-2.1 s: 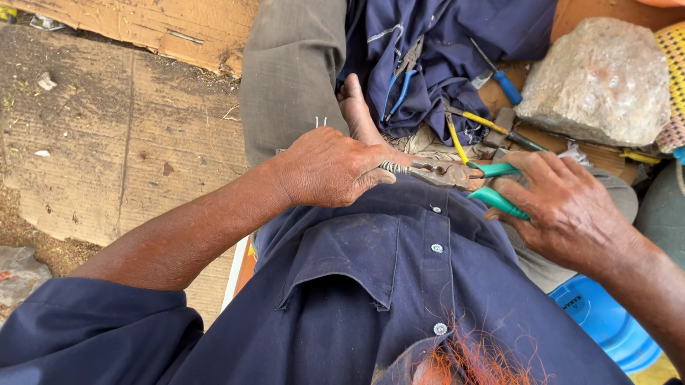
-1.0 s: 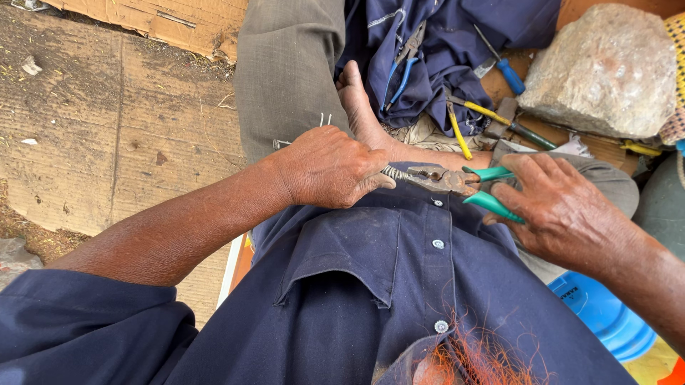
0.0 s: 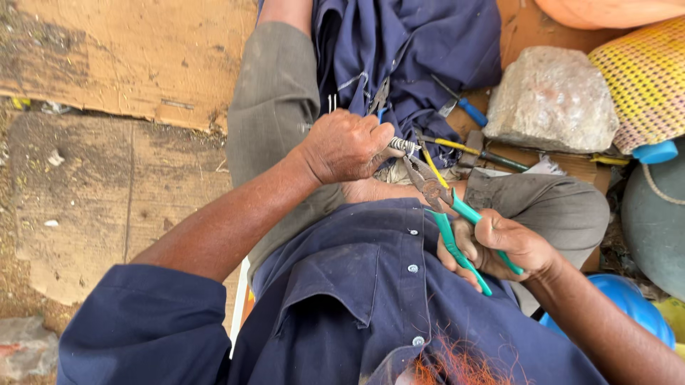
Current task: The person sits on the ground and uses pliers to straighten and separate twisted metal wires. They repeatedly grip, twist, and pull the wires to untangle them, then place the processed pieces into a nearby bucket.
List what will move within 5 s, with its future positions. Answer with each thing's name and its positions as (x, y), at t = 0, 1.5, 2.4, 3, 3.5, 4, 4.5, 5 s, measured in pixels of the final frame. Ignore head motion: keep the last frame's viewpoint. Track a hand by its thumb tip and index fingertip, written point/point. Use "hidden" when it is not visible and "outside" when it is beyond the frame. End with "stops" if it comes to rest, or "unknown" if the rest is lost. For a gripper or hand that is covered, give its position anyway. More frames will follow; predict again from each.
green-handled pliers: (449, 212) (471, 200) (458, 209) (490, 170) (482, 173) (472, 179) (478, 187) (459, 204)
bundle of twisted metal wires: (370, 139) (359, 199) (376, 141) (362, 155) (357, 174) (354, 184) (358, 204) (369, 147)
left hand: (397, 146)/(373, 138) (386, 209)/(375, 210) (398, 158)/(376, 147) (400, 151)/(385, 157) (390, 158)/(375, 183) (391, 167)/(376, 195) (397, 192)/(387, 199) (395, 160)/(375, 153)
right hand: (490, 219)/(478, 256) (499, 209)/(495, 188) (488, 229)/(485, 255) (519, 197)/(508, 169) (511, 187)/(508, 157) (505, 187)/(503, 168) (526, 199)/(513, 181) (482, 220)/(474, 244)

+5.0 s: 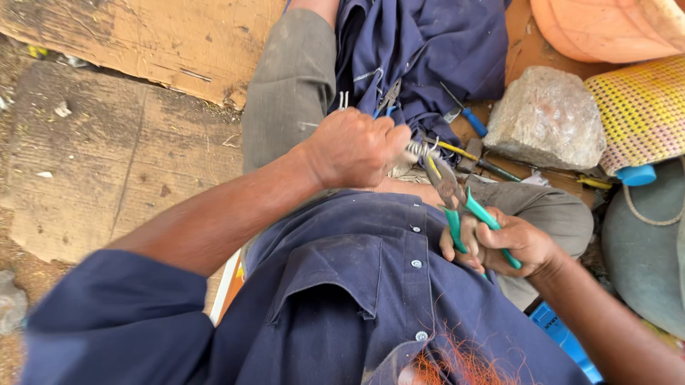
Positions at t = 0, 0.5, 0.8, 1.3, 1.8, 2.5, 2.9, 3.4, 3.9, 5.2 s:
green-handled pliers: (460, 206) (477, 184) (513, 174) (508, 184) (500, 187) (483, 200) (463, 204) (485, 173) (453, 197) (491, 176)
bundle of twisted metal wires: (377, 140) (372, 143) (373, 162) (364, 189) (367, 194) (388, 143) (388, 128) (368, 144) (366, 149) (377, 121)
left hand: (401, 156)/(382, 148) (386, 115)/(383, 146) (411, 144)/(382, 167) (366, 120)/(386, 195) (408, 161)/(387, 201) (406, 160)/(391, 153) (410, 134)/(393, 129) (393, 156)/(384, 149) (397, 153)/(374, 155) (397, 118)/(372, 129)
right hand: (483, 224)/(472, 248) (477, 223)/(479, 206) (530, 202)/(525, 177) (540, 177)/(539, 151) (535, 186)/(537, 149) (506, 224)/(493, 246) (482, 226)/(471, 239) (496, 216)/(509, 219) (460, 223)/(457, 230) (486, 209)/(498, 190)

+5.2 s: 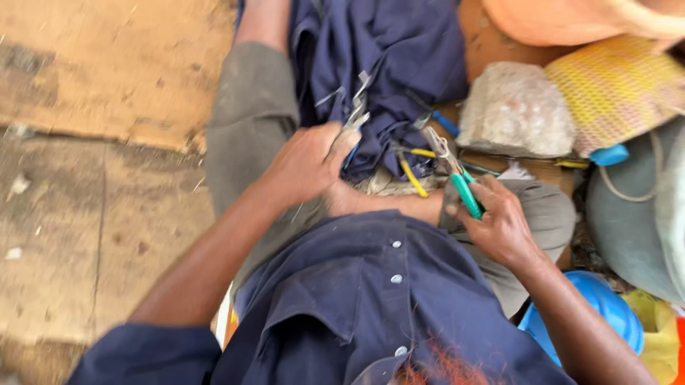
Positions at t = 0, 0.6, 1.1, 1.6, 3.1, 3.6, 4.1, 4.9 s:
green-handled pliers: (456, 176) (600, 22) (421, 172) (418, 176) (412, 197) (426, 160) (427, 198) (427, 187)
bundle of twisted metal wires: (334, 147) (325, 160) (323, 180) (323, 186) (317, 161) (326, 178) (322, 162) (335, 171)
left hand: (352, 141)/(332, 154) (342, 162)/(335, 167) (346, 182)/(340, 186) (340, 188)/(342, 187) (341, 153)/(329, 156) (352, 178)/(337, 176) (341, 159)/(334, 157) (359, 170)/(347, 169)
right hand: (458, 210)/(466, 189) (568, 44)/(559, 45) (426, 206)/(408, 182) (426, 215)/(415, 184) (416, 240)/(429, 233) (441, 200)/(444, 188) (436, 239)/(441, 232) (438, 225)/(436, 217)

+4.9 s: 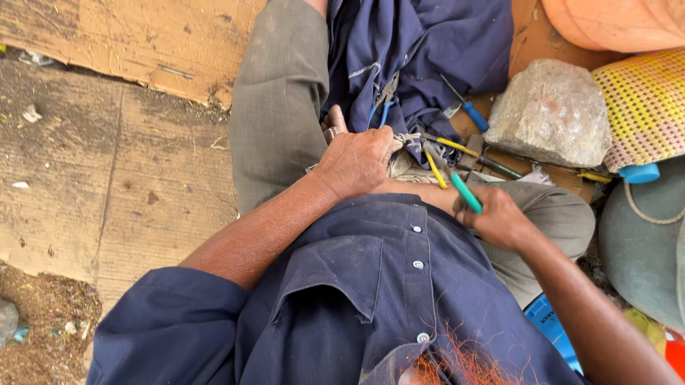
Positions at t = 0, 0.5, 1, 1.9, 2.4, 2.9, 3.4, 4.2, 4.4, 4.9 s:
green-handled pliers: (455, 178) (501, 165) (471, 188) (493, 229) (490, 159) (481, 166) (525, 168) outside outside (500, 127)
bundle of twisted metal wires: (366, 148) (364, 150) (367, 153) (371, 150) (366, 167) (364, 160) (345, 146) (351, 117) (356, 125) (367, 118)
thin bent wire strand: hidden hidden hidden hidden hidden hidden hidden (367, 154) (368, 162) (380, 148)
left hand: (391, 150)/(378, 147) (384, 155)/(377, 152) (393, 152)/(381, 150) (383, 158)/(384, 149) (380, 180)/(382, 170) (397, 176)/(390, 166) (372, 150)/(368, 151) (355, 84)/(363, 97) (357, 87)/(367, 99) (365, 84)/(375, 99)
right hand: (460, 218)/(459, 210) (502, 212)/(502, 195) (471, 232)/(471, 221) (492, 276)/(490, 269) (480, 207)/(480, 200) (467, 210)/(471, 203) (501, 213)/(510, 208) outside outside (473, 170)/(480, 158)

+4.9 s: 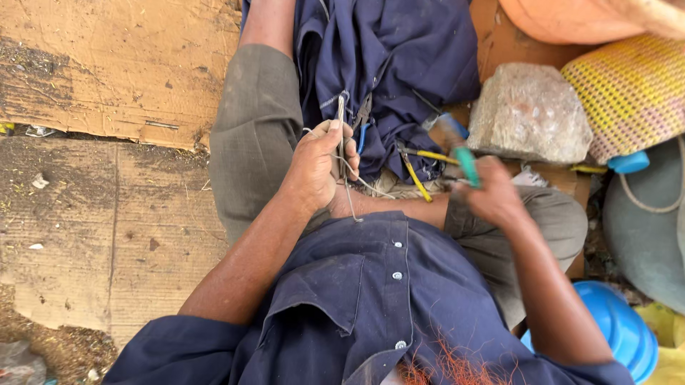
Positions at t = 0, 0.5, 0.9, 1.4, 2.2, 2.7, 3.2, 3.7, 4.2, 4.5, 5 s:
green-handled pliers: (460, 152) (412, 166) stops
bundle of twisted metal wires: (342, 152) (358, 167) (367, 176) (362, 146) (387, 192) (386, 192) (387, 201) (393, 217) (389, 195) (384, 178) (448, 171)
thin bent wire strand: (359, 179) (373, 185) hidden hidden hidden hidden hidden hidden hidden hidden hidden
left hand: (336, 122)/(347, 134) (362, 137)/(364, 149) (375, 151)/(380, 167) (369, 146)/(386, 154) (378, 184)/(373, 161) (378, 198)/(365, 204) (364, 211)/(367, 204) (375, 222)/(392, 204) (382, 198)/(377, 207) (379, 184)/(382, 201) (442, 165)/(445, 171)
right hand: (463, 184)/(469, 172) (397, 206)/(391, 202) (535, 111)/(533, 115) (441, 164)/(436, 153) (413, 207)/(416, 212) (413, 211)/(410, 184) (409, 205)/(408, 191) (405, 198)/(403, 208) (411, 203)/(403, 212) (399, 198)/(398, 201) (465, 178)/(455, 179)

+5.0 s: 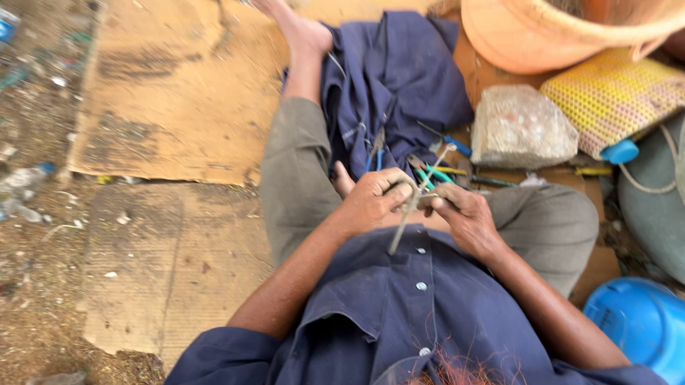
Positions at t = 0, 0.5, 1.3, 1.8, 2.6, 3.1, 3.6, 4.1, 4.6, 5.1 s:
bundle of twisted metal wires: (417, 197) (463, 211) (479, 234) (467, 241) (343, 176) (355, 191) (351, 200) (336, 199) (394, 190) (418, 187)
thin curved wire strand: hidden hidden hidden (495, 223) (451, 208) (433, 178) (420, 157) outside hidden hidden
left hand: (410, 190)/(414, 195) (456, 194)/(481, 154) (447, 227)/(473, 202) (450, 241)/(450, 234) (338, 179)/(346, 188) (353, 195)/(360, 204) (349, 203)/(356, 212) (335, 200)/(343, 208) (385, 197)/(391, 203) (408, 195)/(408, 191)
right hand: (432, 202)/(426, 204) (470, 186)/(457, 192) (478, 219)/(467, 237) (514, 196)/(501, 211) (477, 196)/(477, 208) (442, 154)/(445, 154) (407, 184)/(412, 182) (529, 37)/(524, 37) (398, 212)/(397, 201) (408, 200)/(402, 208)

